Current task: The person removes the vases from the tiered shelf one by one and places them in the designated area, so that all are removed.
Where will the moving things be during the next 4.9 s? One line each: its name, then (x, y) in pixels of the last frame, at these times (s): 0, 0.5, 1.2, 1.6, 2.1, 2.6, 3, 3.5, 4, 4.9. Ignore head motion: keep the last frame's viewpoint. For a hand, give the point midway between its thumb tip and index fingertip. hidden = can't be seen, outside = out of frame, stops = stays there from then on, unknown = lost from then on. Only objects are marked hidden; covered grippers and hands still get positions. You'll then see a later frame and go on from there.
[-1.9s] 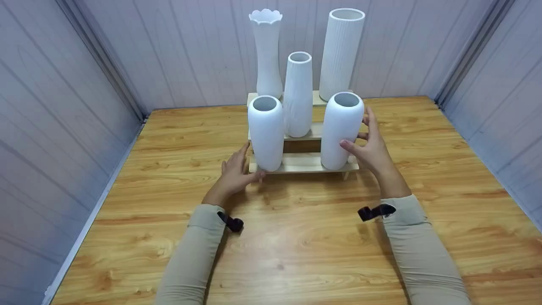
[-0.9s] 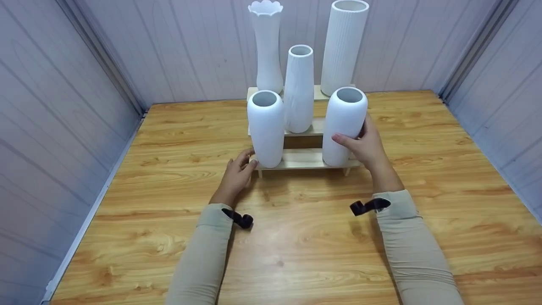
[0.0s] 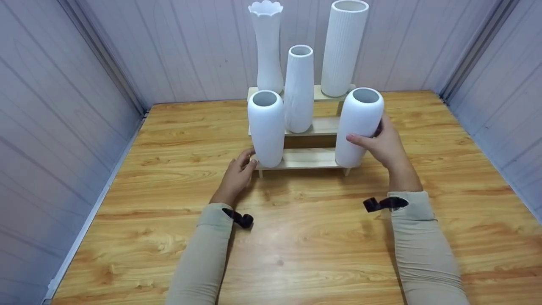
rounded white ceramic vase: (358, 127) (367, 127) (380, 123) (385, 124) (389, 125) (387, 128) (385, 130) (383, 129) (380, 122) (376, 112)
right hand: (354, 120) (362, 120) (375, 116) (382, 116) (385, 117) (384, 120) (380, 123) (381, 121) (379, 125) (370, 123)

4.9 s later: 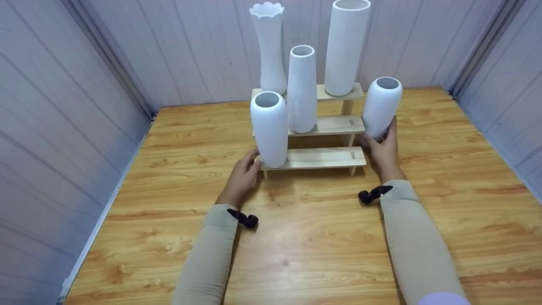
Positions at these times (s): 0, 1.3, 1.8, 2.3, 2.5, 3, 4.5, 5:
right hand: (375, 122) (377, 126) (359, 125) (330, 130) (319, 133) (295, 136) (272, 139) (274, 139)

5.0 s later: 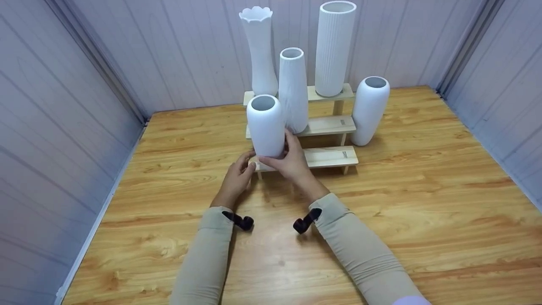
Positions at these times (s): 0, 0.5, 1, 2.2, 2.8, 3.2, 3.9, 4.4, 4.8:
rounded white ceramic vase: (267, 133) (274, 133) (279, 133) (292, 135) (298, 134) (302, 134) (306, 134) (308, 133) (312, 132)
right hand: (267, 141) (274, 141) (279, 141) (291, 143) (297, 143) (300, 144) (304, 143) (306, 142) (310, 141)

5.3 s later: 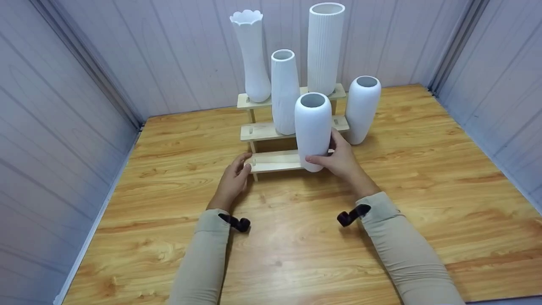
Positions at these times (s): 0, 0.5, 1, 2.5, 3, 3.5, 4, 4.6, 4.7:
rounded white ceramic vase: (313, 132) (318, 131) (333, 129) (391, 120) (393, 124) (395, 125) (396, 124) (396, 118) (396, 117)
right hand: (310, 140) (314, 139) (330, 137) (383, 126) (388, 130) (389, 131) (391, 129) (393, 125) (393, 124)

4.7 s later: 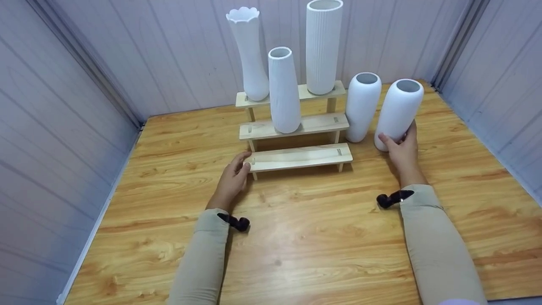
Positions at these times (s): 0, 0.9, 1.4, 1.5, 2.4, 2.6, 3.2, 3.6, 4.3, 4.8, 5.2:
right hand: (394, 121) (394, 118) (393, 119) (393, 119) (393, 122) (394, 127) (389, 130) (390, 124) (388, 120) (355, 117) (330, 107)

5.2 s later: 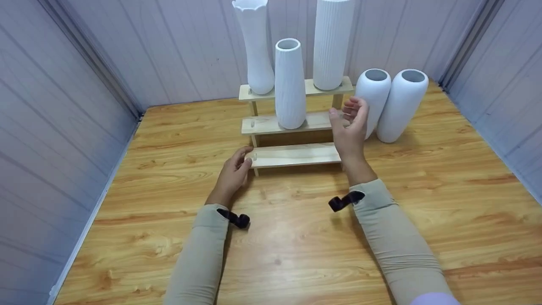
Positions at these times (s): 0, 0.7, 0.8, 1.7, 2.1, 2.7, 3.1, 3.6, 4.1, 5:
tall tapered white textured vase: (290, 84) (290, 83) (291, 83) (295, 87) (302, 89) (322, 90) (334, 87) (351, 87) (377, 87) (412, 87)
right hand: (337, 103) (293, 99) (292, 100) (294, 103) (299, 106) (318, 106) (328, 106) (343, 108) (367, 107) (400, 104)

